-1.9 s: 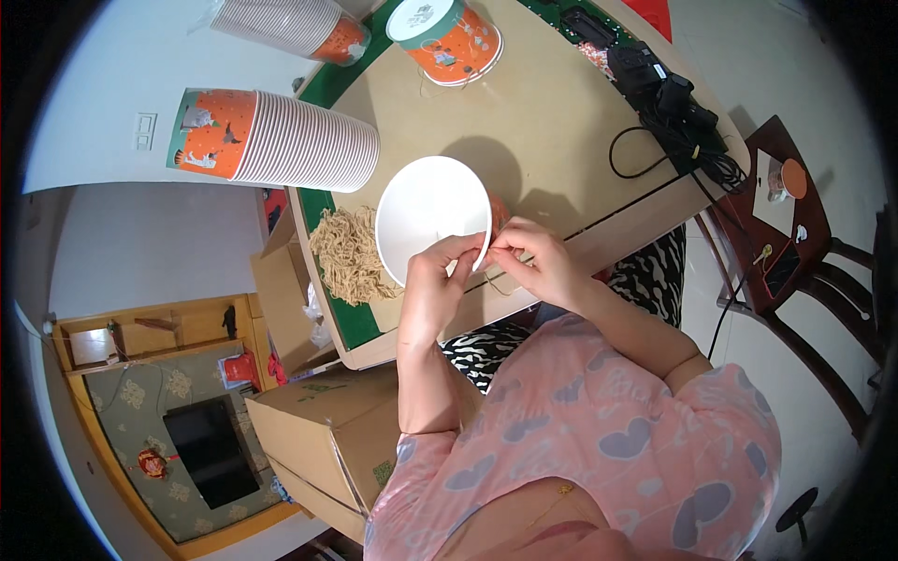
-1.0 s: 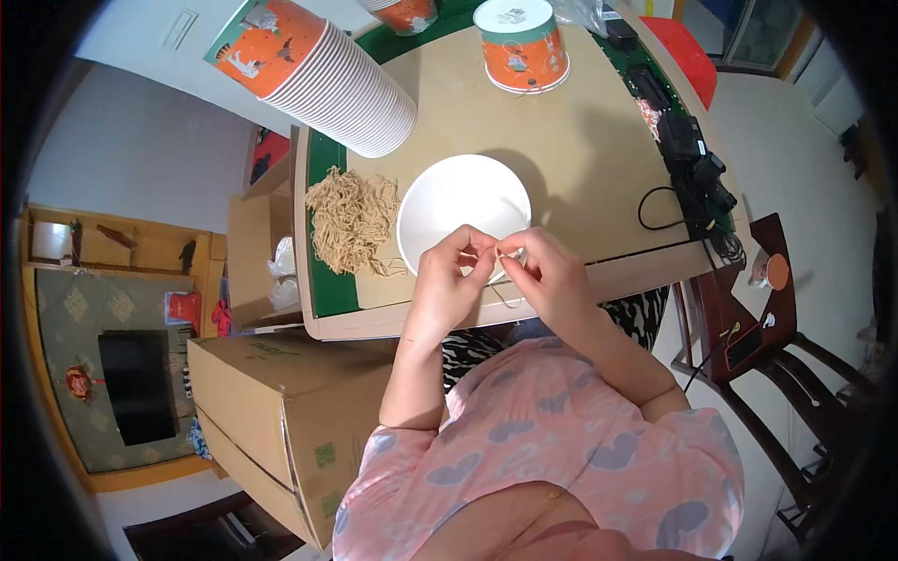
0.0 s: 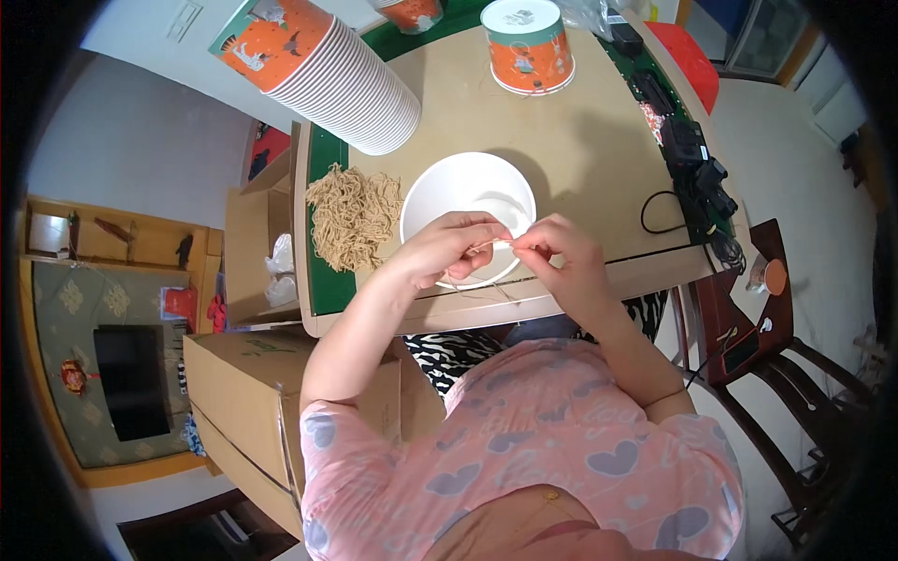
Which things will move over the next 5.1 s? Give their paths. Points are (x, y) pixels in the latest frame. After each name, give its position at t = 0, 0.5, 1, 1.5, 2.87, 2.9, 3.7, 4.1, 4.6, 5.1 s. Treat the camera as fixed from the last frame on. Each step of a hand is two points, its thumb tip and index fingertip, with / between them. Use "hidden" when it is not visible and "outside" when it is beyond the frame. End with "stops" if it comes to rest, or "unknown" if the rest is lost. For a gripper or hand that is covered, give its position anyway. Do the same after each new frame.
piece of twine: (502, 243) (495, 264) (517, 255) (526, 275) (523, 272) (523, 272) (519, 266) (515, 267) (513, 267) (504, 264)
left hand: (498, 231)/(506, 241) (511, 235)/(503, 253) (515, 259)/(515, 255) (519, 281)/(521, 272) (514, 271)/(515, 265) (514, 271)/(515, 264) (511, 276)/(513, 263) (506, 273)/(508, 263) (507, 273)/(505, 266) (491, 268)/(490, 259)
right hand: (520, 251)/(519, 245) (503, 270)/(505, 265) (526, 253)/(527, 249) (532, 260)/(547, 240) (530, 274)/(532, 227) (531, 273)/(531, 225) (530, 269)/(531, 234) (525, 270)/(524, 245) (522, 270)/(522, 245) (518, 276)/(520, 262)

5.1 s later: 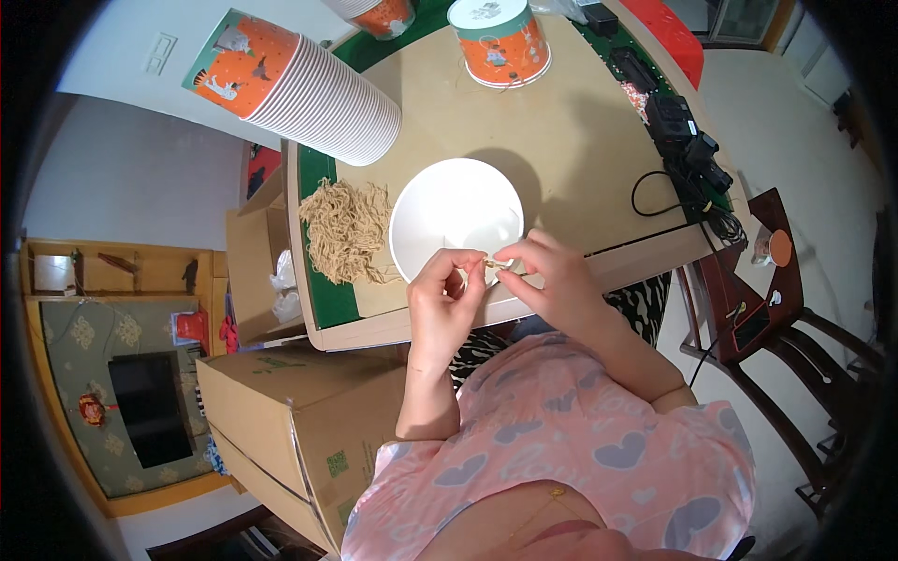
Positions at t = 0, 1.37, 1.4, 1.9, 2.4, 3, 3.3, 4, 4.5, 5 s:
orange and green paper bucket: (456, 223) (454, 225) (454, 225) (452, 226) (452, 228) (449, 228) (448, 226) (446, 229) (448, 231) (449, 205)
piece of twine: (491, 264) (493, 267) (493, 267) (480, 271) (475, 264) (470, 261) (471, 260) (488, 278) (472, 274) (458, 242)
left hand: (479, 269)/(477, 260) (486, 277)/(484, 263) (484, 277)/(482, 265) (472, 278)/(470, 262) (468, 264)/(468, 257) (456, 253)/(457, 256) (454, 256)/(455, 259) (476, 284)/(473, 283) (430, 283)/(429, 275) (442, 276)/(439, 267)
right hand: (506, 275)/(507, 261) (506, 267)/(508, 265) (506, 267)/(509, 265) (489, 274)/(490, 264) (487, 270)/(488, 264) (489, 266)/(491, 261) (489, 264)/(488, 258) (501, 276)/(504, 271) (521, 258)/(521, 252) (543, 130)/(540, 126)

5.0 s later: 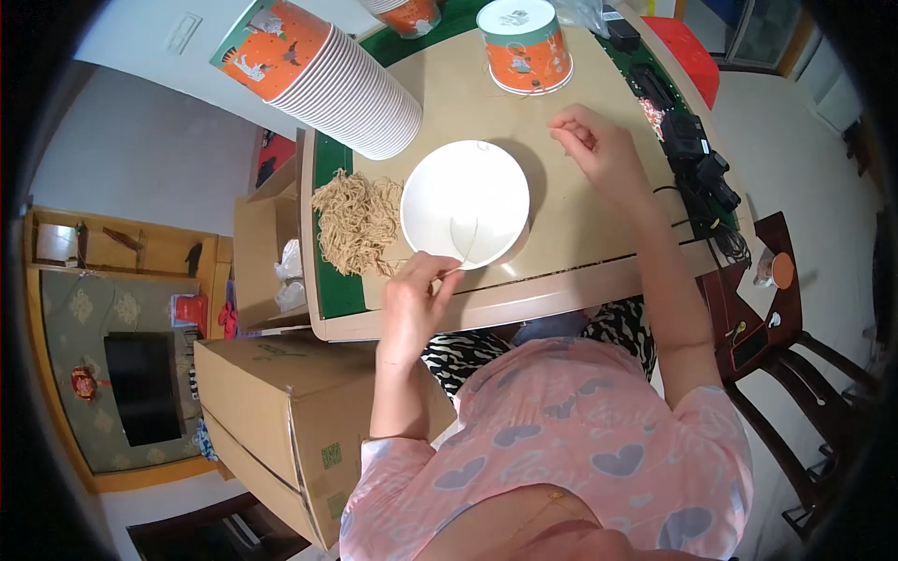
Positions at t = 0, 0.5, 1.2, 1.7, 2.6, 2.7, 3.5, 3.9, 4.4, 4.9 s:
orange and green paper bucket: (464, 205) (461, 213) (446, 197) (450, 197) (451, 193) (458, 192) (456, 194) (456, 194) (456, 194) (448, 191)
piece of twine: (470, 241) (445, 222) (481, 248) (476, 260) (509, 233) (517, 241) (534, 246) (529, 246) (515, 236) (499, 218)
left hand: (452, 274)/(450, 265) (432, 258)/(396, 214) (469, 251)/(466, 239) (449, 282)/(446, 261) (499, 235)/(487, 221) (496, 235)/(490, 210) (526, 257)/(533, 242) (520, 249)/(517, 242) (497, 229)/(498, 222) (480, 217)/(489, 202)
right hand: (560, 137)/(557, 134) (483, 302)/(474, 289) (605, 233)/(598, 211) (528, 258)/(525, 237) (518, 220)/(516, 211) (537, 225)/(531, 207) (543, 250)/(541, 193) (528, 254)/(532, 236) (520, 240)/(527, 237) (509, 219)/(512, 212)

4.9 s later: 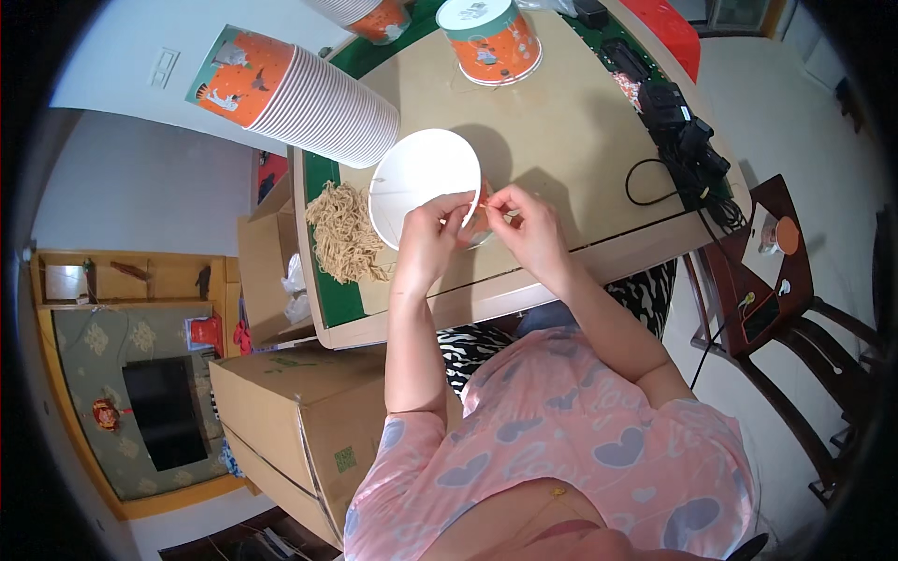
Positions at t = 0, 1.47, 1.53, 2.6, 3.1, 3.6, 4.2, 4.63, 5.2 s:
orange and green paper bucket: (427, 189) (425, 189) (426, 191) (420, 202) (418, 202) (420, 202) (417, 207) stops
piece of twine: (481, 210) (484, 207) (483, 207) (461, 185) (467, 181) (485, 196) (495, 192) (498, 209) (489, 204)
left hand: (463, 211)/(470, 196) (468, 208)/(472, 190) (471, 209)/(475, 192) (463, 200)/(453, 165) (448, 174)/(460, 192) (480, 177)/(495, 199) (492, 206)/(489, 201) (491, 218)/(486, 213) (480, 211)/(470, 206)
right hand: (492, 210)/(494, 204) (487, 208)/(492, 191) (487, 207)/(491, 190) (481, 192)/(472, 157) (484, 192)/(474, 171) (480, 204)/(478, 197) (504, 187)/(501, 187) (506, 208)/(496, 205) (508, 206)/(501, 205)

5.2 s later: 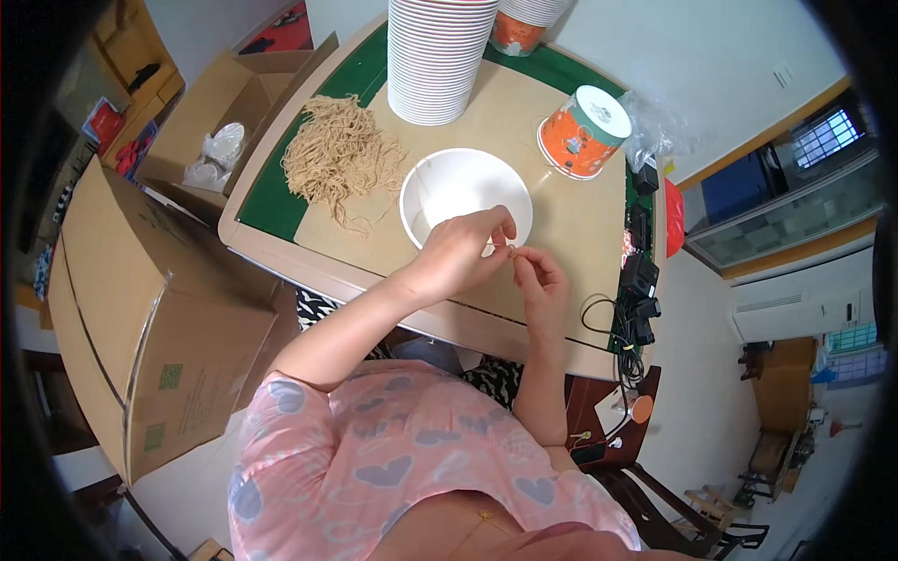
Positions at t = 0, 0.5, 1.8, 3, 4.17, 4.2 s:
orange and green paper bucket: (464, 206) (464, 207) (465, 207) (459, 230) stops
left hand: (507, 250)/(503, 239) (508, 253)/(506, 244) (499, 235)/(497, 231) (497, 232)/(495, 227) (510, 236)/(501, 235) (510, 236)/(502, 234)
right hand: (516, 260)/(511, 255) (512, 261)/(511, 254) (504, 253)/(508, 243) (504, 246)/(508, 239) (508, 248)/(511, 240) (511, 248)/(513, 239)

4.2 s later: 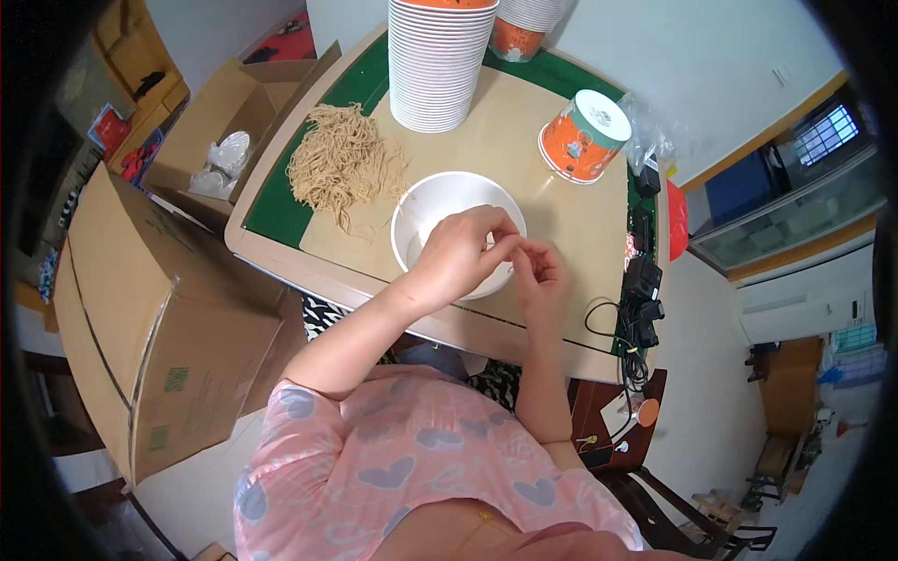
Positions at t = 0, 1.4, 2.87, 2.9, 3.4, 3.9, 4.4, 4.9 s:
orange and green paper bucket: (457, 233) (465, 228) (587, 132) (588, 133) (578, 133) (586, 133) stops
orange and green paper bucket: (446, 3) (446, 3) (446, 3) (446, 3) (446, 3) outside outside (491, 257)
piece of twine: (516, 244) (479, 177) hidden hidden hidden hidden hidden hidden
left hand: (510, 240)/(503, 238) (428, 179)/(426, 181) (440, 235)/(440, 232) (441, 235)/(441, 232) (447, 237)/(446, 236) (449, 236)/(450, 235) (447, 239)/(447, 237) (396, 232)/(425, 222)
right hand: (513, 252)/(515, 243) (517, 219)/(514, 216) (604, 137)/(604, 114) (602, 140)/(602, 118) (598, 109)/(591, 85) outside unknown

